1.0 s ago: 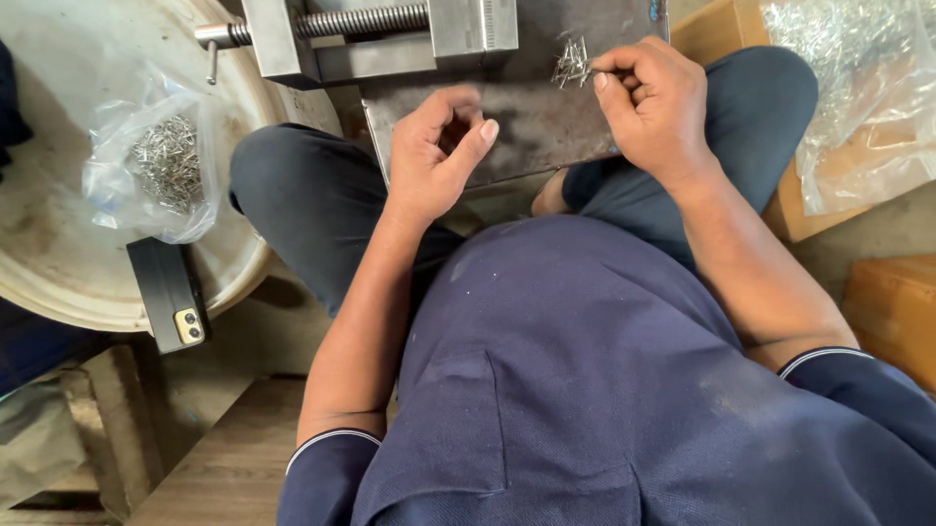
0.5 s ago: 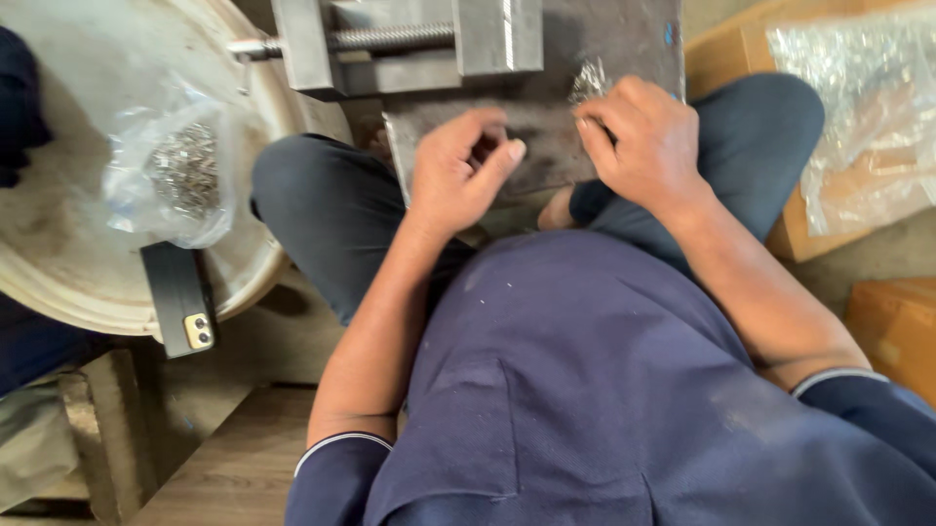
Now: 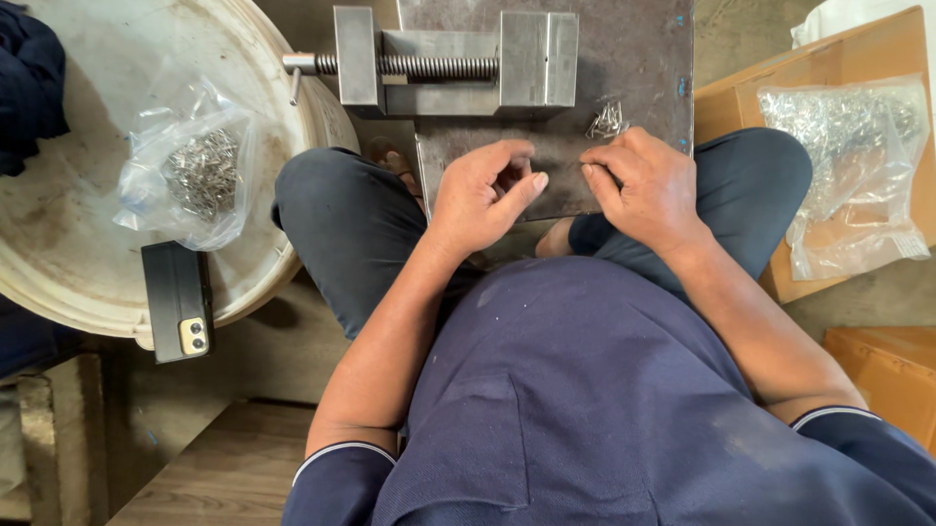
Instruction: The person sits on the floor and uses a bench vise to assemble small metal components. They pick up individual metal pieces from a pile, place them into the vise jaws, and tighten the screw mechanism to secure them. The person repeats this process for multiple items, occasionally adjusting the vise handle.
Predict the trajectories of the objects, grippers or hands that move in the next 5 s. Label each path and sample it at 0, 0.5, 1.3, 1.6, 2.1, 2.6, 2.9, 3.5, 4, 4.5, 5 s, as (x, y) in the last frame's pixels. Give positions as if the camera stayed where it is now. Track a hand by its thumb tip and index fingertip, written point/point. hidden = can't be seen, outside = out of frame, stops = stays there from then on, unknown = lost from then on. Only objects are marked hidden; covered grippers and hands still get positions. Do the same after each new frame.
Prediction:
small metal pin: (579, 162) (580, 159) (540, 180) (549, 133) (542, 112) (539, 111) (540, 111) (538, 112) hidden hidden hidden
steel vise screw handle: (295, 82) (295, 82) (295, 82) (295, 82) (295, 82) (295, 82) (295, 82) (295, 82) (295, 82) (295, 82) (315, 70)
left hand: (542, 178)/(533, 152) (535, 184)/(527, 160) (534, 190)/(526, 196) (543, 177)/(540, 146) (547, 170)/(544, 125) (550, 178)/(548, 126) (550, 180)/(550, 125) (551, 181)/(551, 123) (554, 174)/(551, 123) (536, 168)/(533, 143) (315, 76)/(342, 106)
right hand: (587, 163)/(590, 158) (587, 165)/(590, 156) (553, 179)/(555, 167) (562, 128)/(568, 123) (558, 109)/(561, 109) (555, 110)/(555, 111) (554, 111)/(554, 112) (550, 112)/(548, 100) (558, 108)/(566, 80) (578, 124)/(598, 84) (634, 170)/(640, 146)

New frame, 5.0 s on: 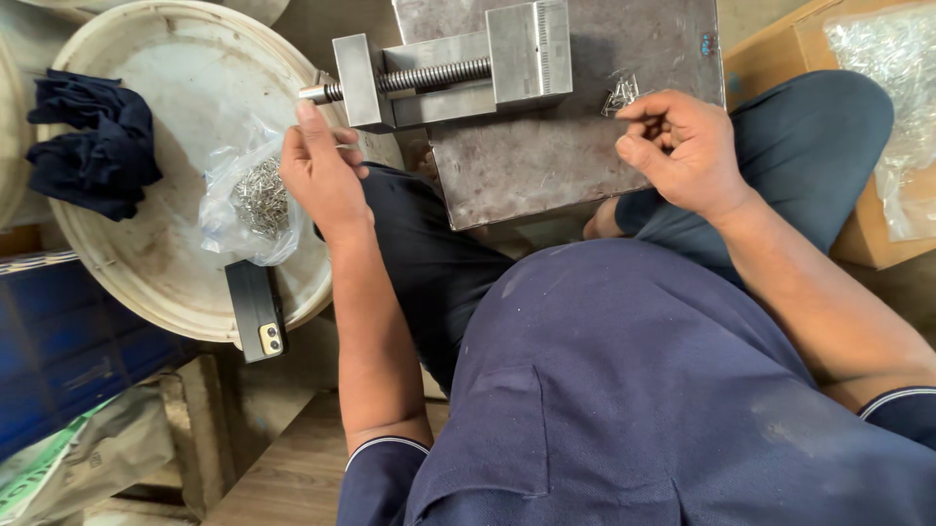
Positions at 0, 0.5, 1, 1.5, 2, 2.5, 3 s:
steel vise screw handle: (307, 99) (318, 79) (315, 72) (312, 69) (329, 70) (344, 71) (351, 91)
left hand: (300, 105)/(333, 127) (318, 79)/(335, 85) (325, 88)/(334, 79) (322, 68)/(331, 69) (346, 64)/(346, 88) (338, 56)/(346, 91) (345, 66)/(345, 109)
right hand: (623, 143)/(627, 117) (623, 143)/(627, 124) (625, 148)/(630, 128) (618, 143)/(621, 126) (459, 161)/(436, 68) (471, 155)/(444, 69) (480, 155)/(448, 73)

